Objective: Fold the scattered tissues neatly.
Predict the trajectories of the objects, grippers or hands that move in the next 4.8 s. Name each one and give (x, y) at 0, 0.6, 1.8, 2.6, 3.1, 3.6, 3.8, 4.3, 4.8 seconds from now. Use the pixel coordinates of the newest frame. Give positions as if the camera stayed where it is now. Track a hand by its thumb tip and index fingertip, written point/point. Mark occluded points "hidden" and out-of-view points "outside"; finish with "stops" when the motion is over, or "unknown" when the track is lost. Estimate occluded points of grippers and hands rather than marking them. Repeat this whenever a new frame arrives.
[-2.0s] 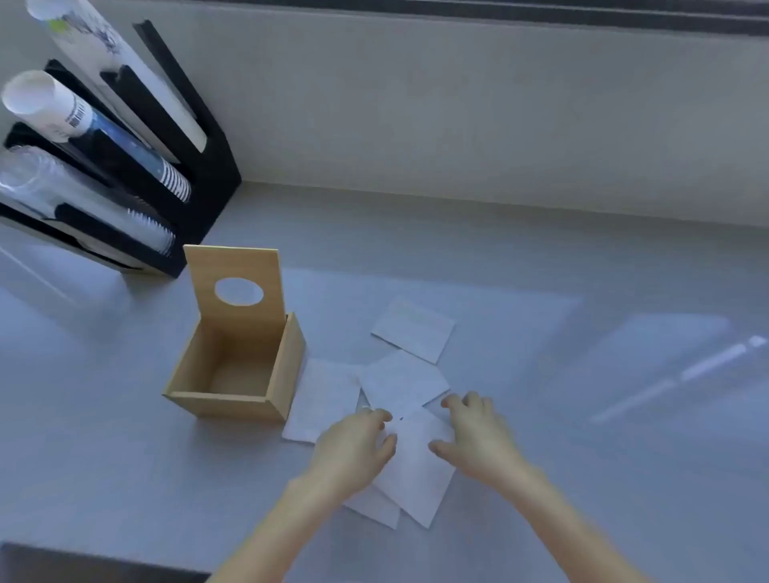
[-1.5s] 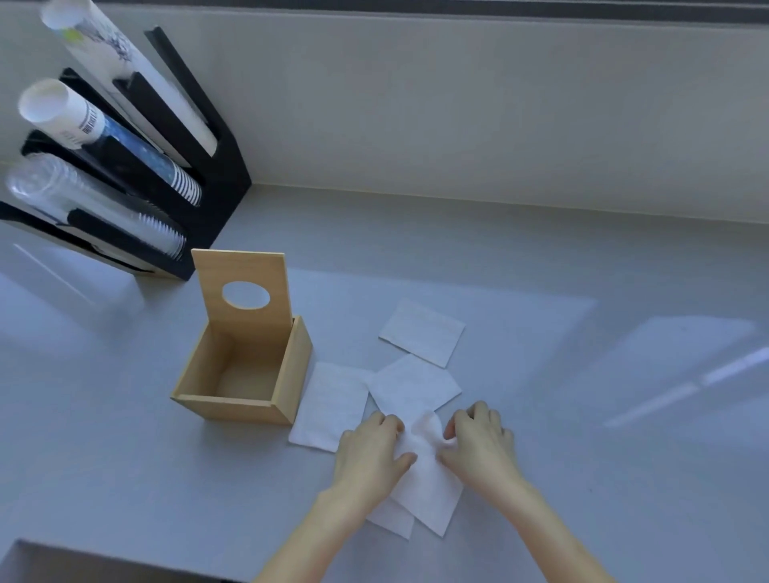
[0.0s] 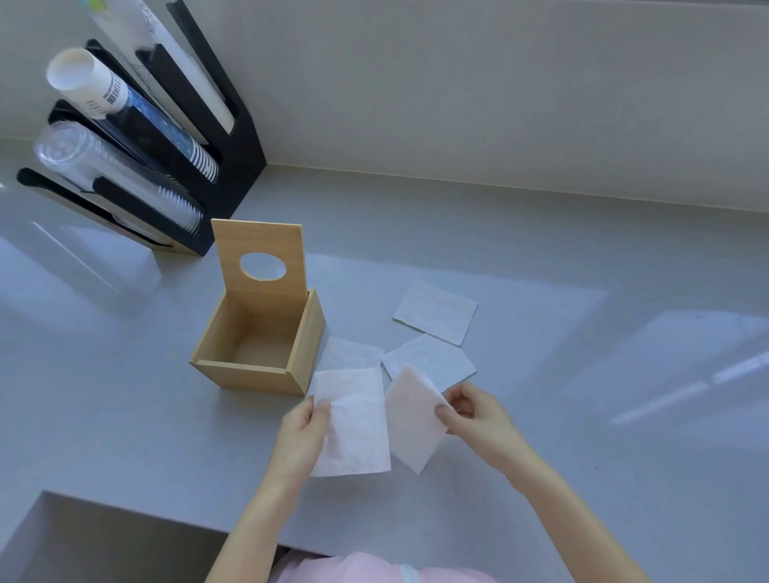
white folded tissue: (416, 418) (394, 425) (375, 418) (364, 412) hidden hidden hidden hidden hidden
white folded tissue: (430, 364) (430, 364) (424, 368) (432, 375) (387, 417) (392, 418) (386, 408) (381, 385) (383, 387)
left hand: (324, 399)/(343, 410) (364, 393)/(397, 398) (354, 399)/(375, 396) (341, 397)/(362, 388) (359, 389)/(391, 390) (368, 388)/(395, 391) (368, 390)/(385, 386) (362, 368)/(379, 362) (362, 367)/(380, 362)
right hand: (437, 408)/(440, 410) (410, 391)/(401, 387) (443, 362)/(473, 352) (438, 361)/(440, 328) (401, 399)/(388, 378) (402, 395)/(396, 384) (407, 369)/(406, 368) (444, 308)/(455, 286) (452, 321)/(455, 322)

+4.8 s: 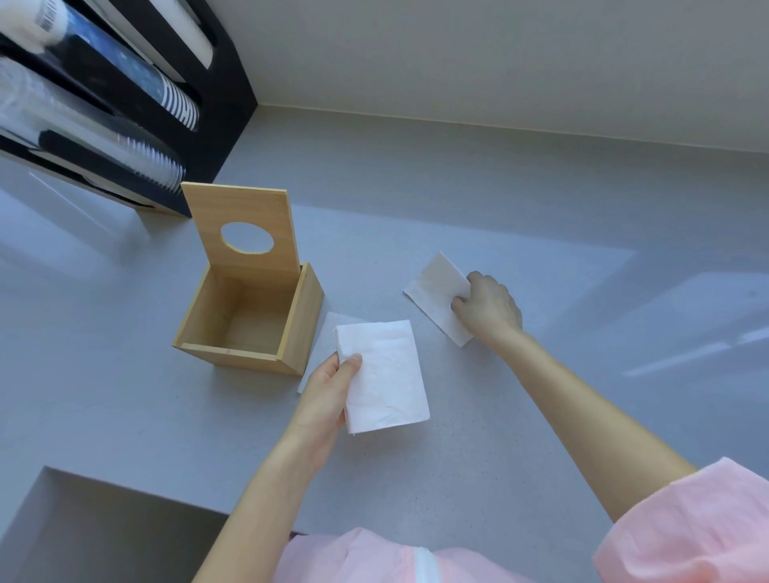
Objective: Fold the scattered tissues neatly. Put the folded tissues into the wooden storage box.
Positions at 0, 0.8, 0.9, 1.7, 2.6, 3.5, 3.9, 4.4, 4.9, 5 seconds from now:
white folded tissue: (443, 298) (397, 400) (394, 401) (336, 422) (351, 421) hidden hidden hidden hidden hidden
white folded tissue: (328, 343) (328, 343) (328, 343) (328, 343) (398, 345) (378, 419) (378, 424) (335, 406) (211, 399) (191, 382)
left hand: (362, 353)/(381, 349) (356, 363)/(396, 366) (372, 374)/(397, 370) (329, 407)/(335, 394) (343, 407)/(350, 395) (347, 387)/(381, 385) (360, 404)/(375, 393) (322, 395)/(335, 367) (183, 345)/(195, 345) (169, 336)/(178, 338)
right hand: (464, 296)/(467, 297) (412, 394)/(411, 385) (407, 393)/(405, 387) (369, 342)/(382, 316) (421, 323)/(427, 293) (399, 396)/(398, 384) (397, 400)/(394, 385) (359, 410)/(364, 386) (260, 388)/(256, 376) (248, 365)/(249, 348)

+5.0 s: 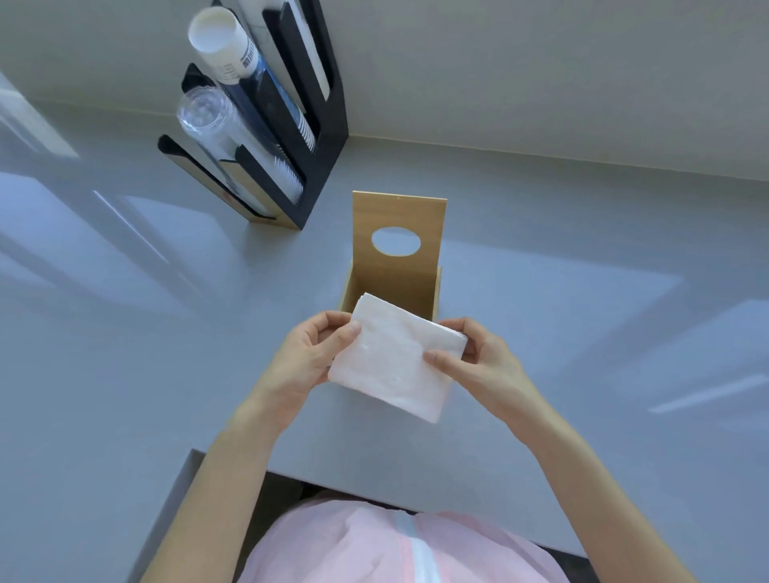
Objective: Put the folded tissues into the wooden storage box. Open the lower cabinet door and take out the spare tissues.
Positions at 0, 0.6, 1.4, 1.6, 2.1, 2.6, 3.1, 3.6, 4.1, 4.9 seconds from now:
white folded tissue: (396, 357) (388, 301) (394, 321) (396, 321) (390, 322) stops
left hand: (358, 321)/(365, 323) (352, 277)/(350, 281) (346, 303)/(362, 303) (344, 306)/(366, 304) (369, 306)/(348, 319) (374, 306)/(358, 322) (355, 348)/(355, 351) (350, 357)/(358, 351) (366, 487)/(368, 419) outside/(367, 554)
right hand: (426, 349)/(428, 333) (432, 281)/(447, 270) (438, 299)/(424, 297) (436, 299)/(422, 296) (412, 315)/(424, 333) (408, 307)/(418, 326) (403, 335)/(397, 332) (393, 362)/(399, 316) (413, 496)/(425, 419) outside/(453, 570)

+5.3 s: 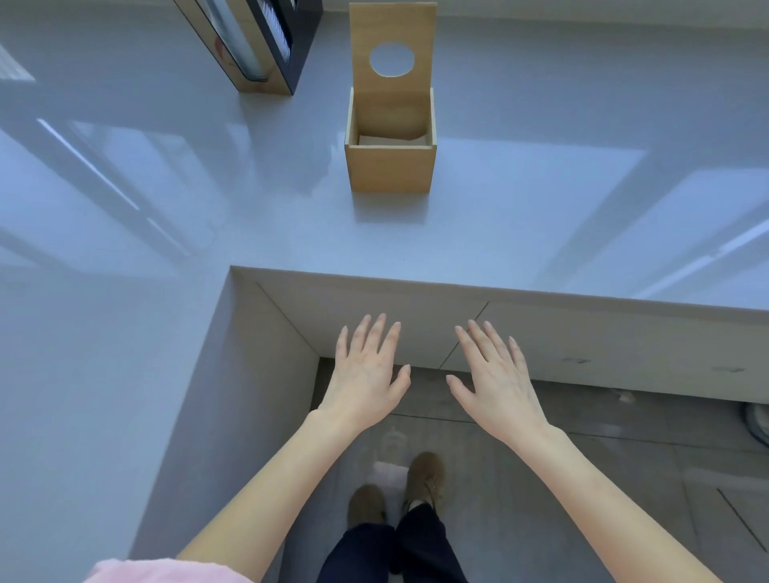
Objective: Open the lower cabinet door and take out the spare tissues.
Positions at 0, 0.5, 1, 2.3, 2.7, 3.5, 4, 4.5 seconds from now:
white cabinet door: (367, 327) (367, 327) (367, 327) (330, 379) (308, 391) (289, 378) (247, 343) (247, 343)
left hand: (404, 360)/(394, 313) (418, 354)/(402, 325) (423, 339)/(415, 303) (363, 436)/(361, 420) (305, 464)/(303, 432) (260, 473)/(240, 438) (318, 417)/(294, 373) (345, 379)/(327, 334)
right hand: (450, 365)/(458, 315) (446, 342)/(454, 299) (471, 335)/(475, 297) (378, 472)/(376, 444) (306, 514)/(315, 465) (247, 525)/(258, 472) (349, 455)/(356, 409) (392, 411)/(398, 362)

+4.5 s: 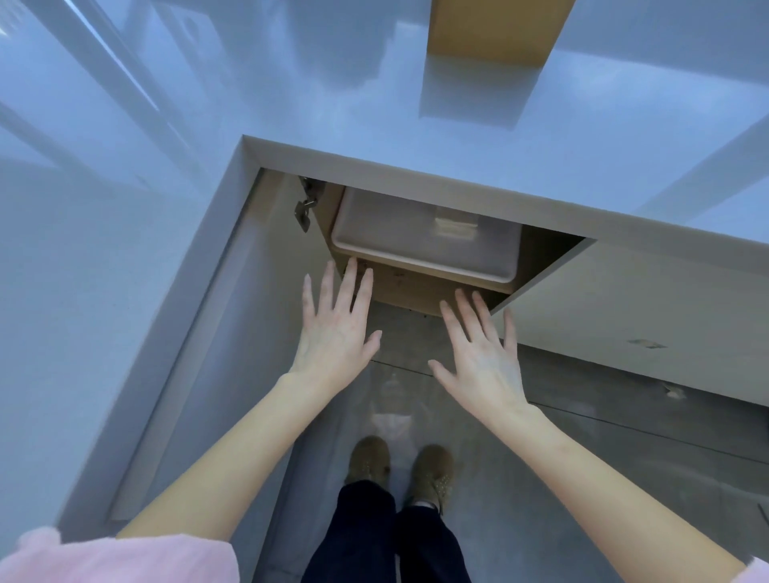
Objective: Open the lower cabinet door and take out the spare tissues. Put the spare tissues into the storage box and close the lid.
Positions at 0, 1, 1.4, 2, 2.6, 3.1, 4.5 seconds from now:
thick stack of white tissues: (457, 222) (457, 222) (453, 209) (453, 217) (445, 249) (450, 280) hidden
left hand: (381, 320)/(365, 257) (437, 236)/(424, 217) (443, 205)/(430, 214) (454, 219)/(439, 224) (436, 240)/(442, 250) (433, 282)/(434, 271) outside/(614, 58)
right hand: (433, 369)/(448, 310) (469, 235)/(484, 223) (474, 205)/(480, 217) (458, 222)/(460, 223) (447, 260)/(445, 251) (445, 293)/(445, 289) (732, 115)/(689, 115)

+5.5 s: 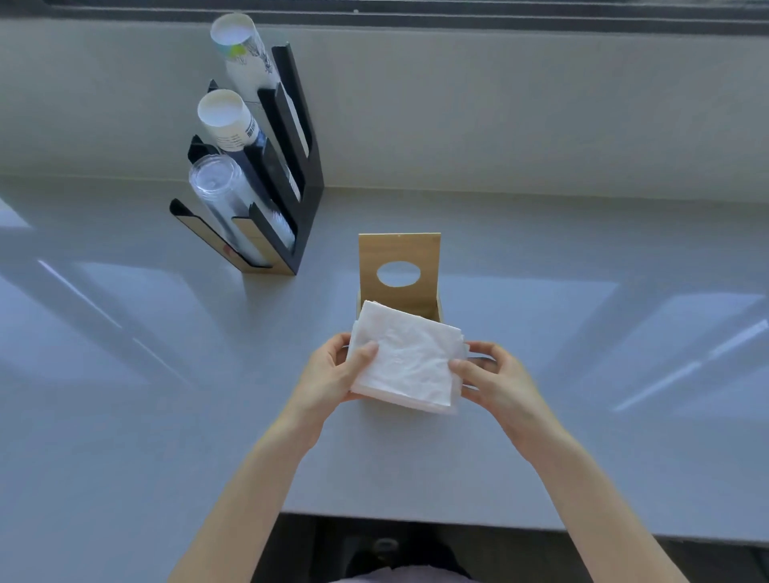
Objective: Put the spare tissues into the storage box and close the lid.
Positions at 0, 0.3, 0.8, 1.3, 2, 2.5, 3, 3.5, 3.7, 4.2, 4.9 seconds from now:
thick stack of white tissues: (406, 357) (426, 331) (404, 316) (402, 318) (399, 327) (396, 326) (397, 335) stops
left hand: (376, 339)/(380, 337) (383, 319)/(400, 326) (362, 305)/(351, 299) (369, 311)/(363, 302) (380, 323)/(372, 312) (381, 345)/(375, 316) (372, 378)/(362, 366) (373, 345)/(362, 341) (381, 341)/(384, 334) (363, 272)/(348, 244) (373, 243)/(373, 240)
right hand: (452, 358)/(459, 342) (465, 332)/(471, 327) (440, 315)/(434, 312) (435, 307)/(433, 305) (439, 309)/(427, 307) (410, 311)/(404, 299) (438, 346)/(426, 338) (461, 351)/(435, 339) (436, 352)/(431, 351) (427, 254)/(434, 226) (443, 250)/(433, 241)

